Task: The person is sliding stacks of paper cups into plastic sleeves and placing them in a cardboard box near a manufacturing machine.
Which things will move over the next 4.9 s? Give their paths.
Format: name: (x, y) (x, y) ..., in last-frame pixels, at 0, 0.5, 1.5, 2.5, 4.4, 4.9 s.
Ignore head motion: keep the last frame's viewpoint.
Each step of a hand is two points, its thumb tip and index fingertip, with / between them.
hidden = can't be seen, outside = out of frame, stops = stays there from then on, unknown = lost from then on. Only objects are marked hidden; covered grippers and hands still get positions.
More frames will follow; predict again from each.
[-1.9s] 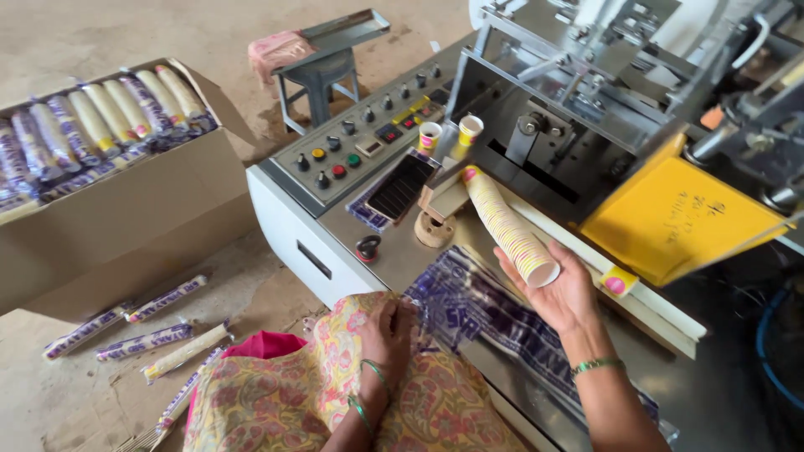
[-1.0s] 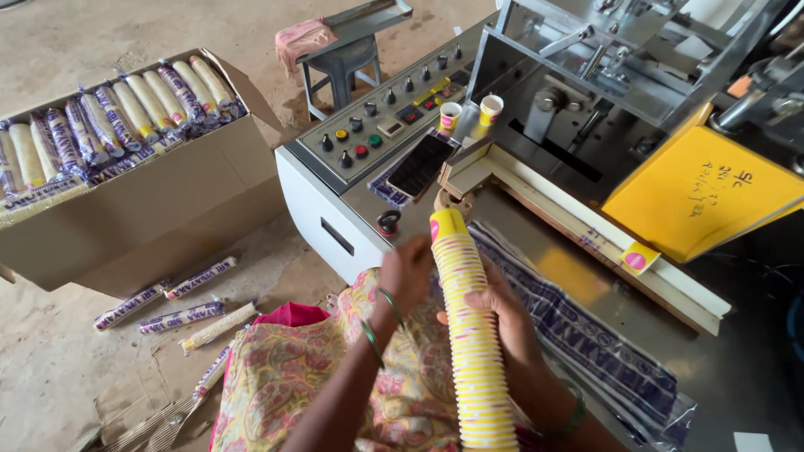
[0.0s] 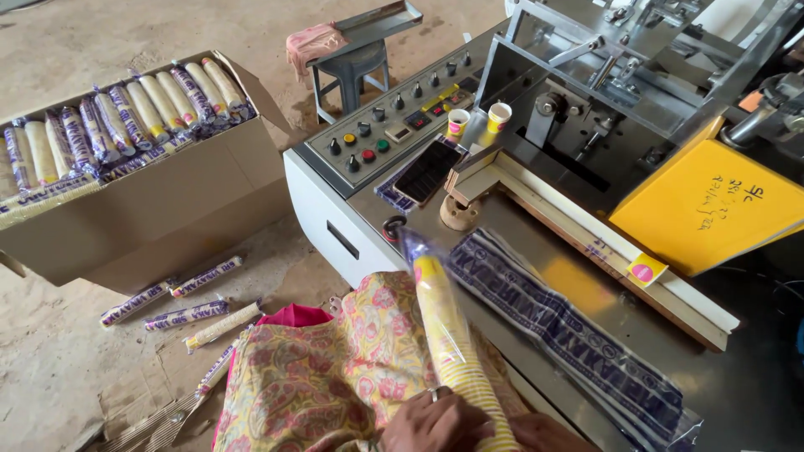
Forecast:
long stack of yellow paper cups: (455, 358) (508, 271) (526, 302) (518, 329) (527, 303) (194, 209)
clear plastic sleeve with purple print: (446, 333) (511, 284) (531, 289) (515, 313) (528, 298) (203, 202)
left hand: (480, 431)/(470, 413) (592, 446)/(600, 421) (503, 328)/(534, 315) (514, 323)/(519, 291) (526, 345)/(506, 271) (287, 247)/(235, 182)
right hand: (509, 444)/(492, 428) (522, 323)/(532, 273) (612, 250)/(612, 231) (530, 278)/(514, 265) (548, 299)/(551, 284) unknown

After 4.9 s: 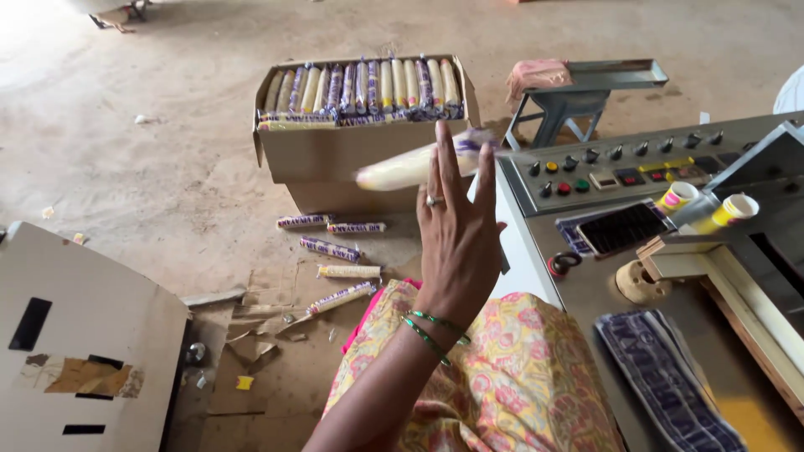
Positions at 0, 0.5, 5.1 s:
long stack of yellow paper cups: (412, 166) (356, 238) hidden
clear plastic sleeve with purple print: (421, 163) (356, 238) hidden
left hand: (503, 223)/(501, 154) (605, 396)/(603, 359) (538, 364)/(537, 354)

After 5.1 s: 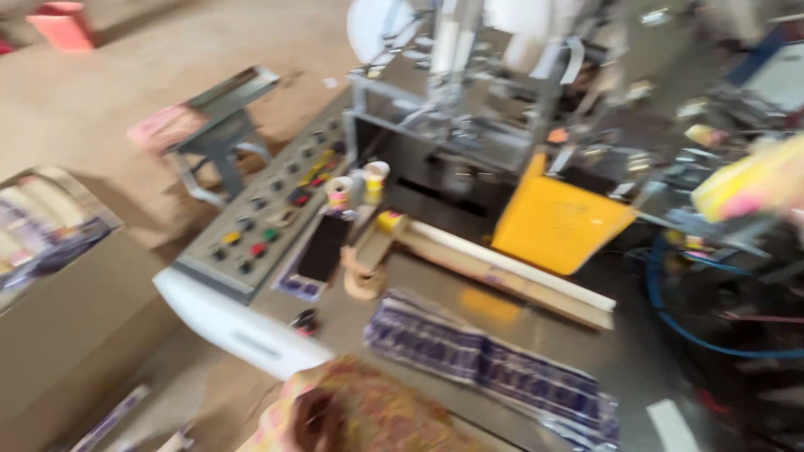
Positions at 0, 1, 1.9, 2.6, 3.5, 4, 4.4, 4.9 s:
shorter stack of yellow paper cups: (754, 180) (402, 252) stops
left hand: (334, 406)/(327, 399) (307, 379)/(304, 377) (292, 240)/(289, 222) (300, 234)/(298, 223) (297, 234)/(296, 226) (291, 245)/(291, 235) (293, 242)/(295, 237) (298, 246)/(298, 235)
right hand: (730, 231)/(773, 216) (415, 297)/(411, 295) (420, 323)/(419, 315) (420, 321)/(416, 312) stops

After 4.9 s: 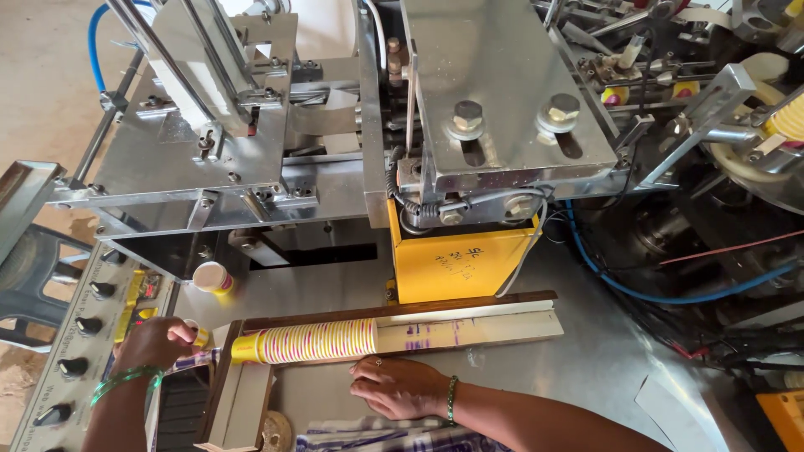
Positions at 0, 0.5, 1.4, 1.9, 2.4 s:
right hand: (369, 403)/(359, 393) (367, 401)/(360, 390) (362, 390)/(357, 382) outside outside

